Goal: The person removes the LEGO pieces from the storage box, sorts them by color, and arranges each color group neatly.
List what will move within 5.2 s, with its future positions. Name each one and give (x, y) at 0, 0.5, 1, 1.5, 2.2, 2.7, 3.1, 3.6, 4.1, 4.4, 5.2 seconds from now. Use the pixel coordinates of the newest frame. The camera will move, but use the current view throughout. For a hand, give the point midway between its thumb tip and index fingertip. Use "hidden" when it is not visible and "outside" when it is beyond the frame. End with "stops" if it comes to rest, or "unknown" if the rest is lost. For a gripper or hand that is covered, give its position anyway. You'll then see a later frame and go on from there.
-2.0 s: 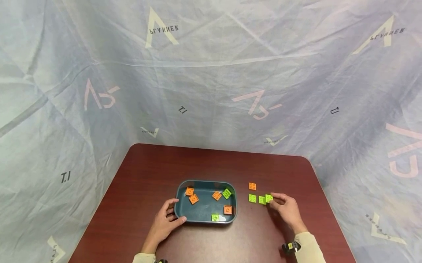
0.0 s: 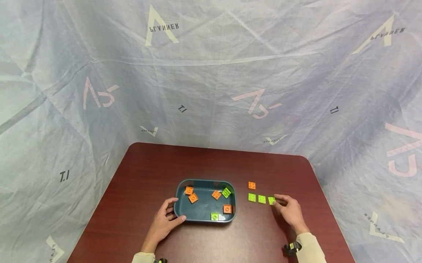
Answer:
right hand: (275, 200) (271, 194) (258, 190) (246, 188) (226, 188) (213, 189) (203, 192) (197, 194) (194, 198) stops

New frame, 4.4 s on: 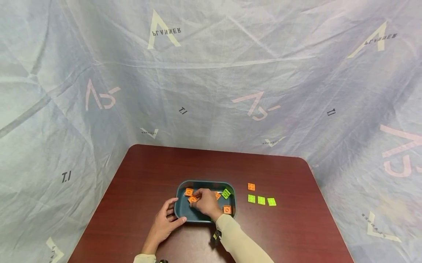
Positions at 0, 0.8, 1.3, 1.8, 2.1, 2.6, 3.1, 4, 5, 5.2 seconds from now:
orange square LEGO piece: (193, 199) (193, 198) (199, 196) (199, 196) (201, 195) (206, 192) (216, 189) (237, 187) (253, 188) (255, 189)
right hand: (191, 201) (192, 200) (196, 198) (198, 198) (200, 198) (206, 194) (216, 191) (237, 189) (253, 189) (256, 189)

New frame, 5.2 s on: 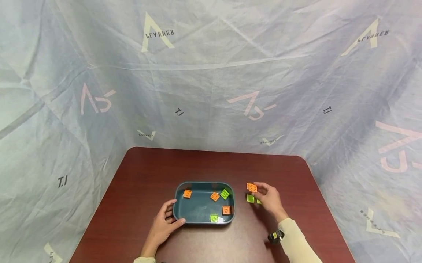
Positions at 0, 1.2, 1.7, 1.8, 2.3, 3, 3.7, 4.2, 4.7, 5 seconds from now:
right hand: (254, 189) (262, 188) (262, 188) (262, 188) (261, 189) (260, 184) (246, 181) (233, 180) (221, 182) (211, 185)

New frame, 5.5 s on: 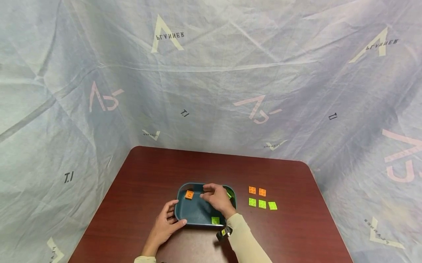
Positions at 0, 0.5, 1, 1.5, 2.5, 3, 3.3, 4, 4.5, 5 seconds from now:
orange square LEGO piece: (189, 195) (189, 195) (188, 197) (186, 200) (190, 194) (196, 191) (197, 190) (208, 192) (218, 194) (232, 193)
right hand: (202, 192) (194, 194) (188, 196) (184, 201) (187, 195) (195, 190) (198, 191) (208, 193) (218, 195) (233, 194)

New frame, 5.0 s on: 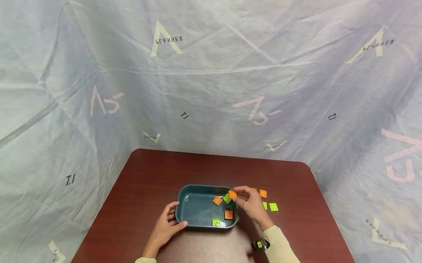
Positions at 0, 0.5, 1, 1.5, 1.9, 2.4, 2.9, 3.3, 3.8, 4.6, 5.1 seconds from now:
orange square LEGO piece: (232, 194) (247, 193) (255, 190) (265, 189) (271, 192) stops
right hand: (233, 195) (248, 193) (257, 191) (267, 190) (273, 193) (275, 196) (275, 195) (275, 194) (264, 192) (240, 196) (225, 202)

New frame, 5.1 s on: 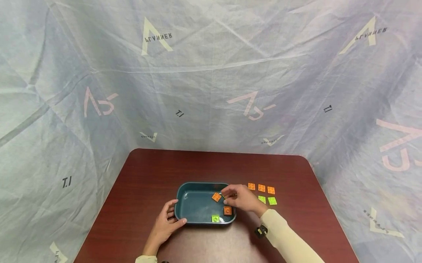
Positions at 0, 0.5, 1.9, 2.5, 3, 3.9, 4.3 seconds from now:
green square LEGO piece: (216, 218) (216, 218) (216, 218) (214, 217) (214, 208) (218, 198) (224, 193)
right hand: (223, 199) (214, 207) (214, 217) (215, 216) (215, 207) (218, 200) (224, 196)

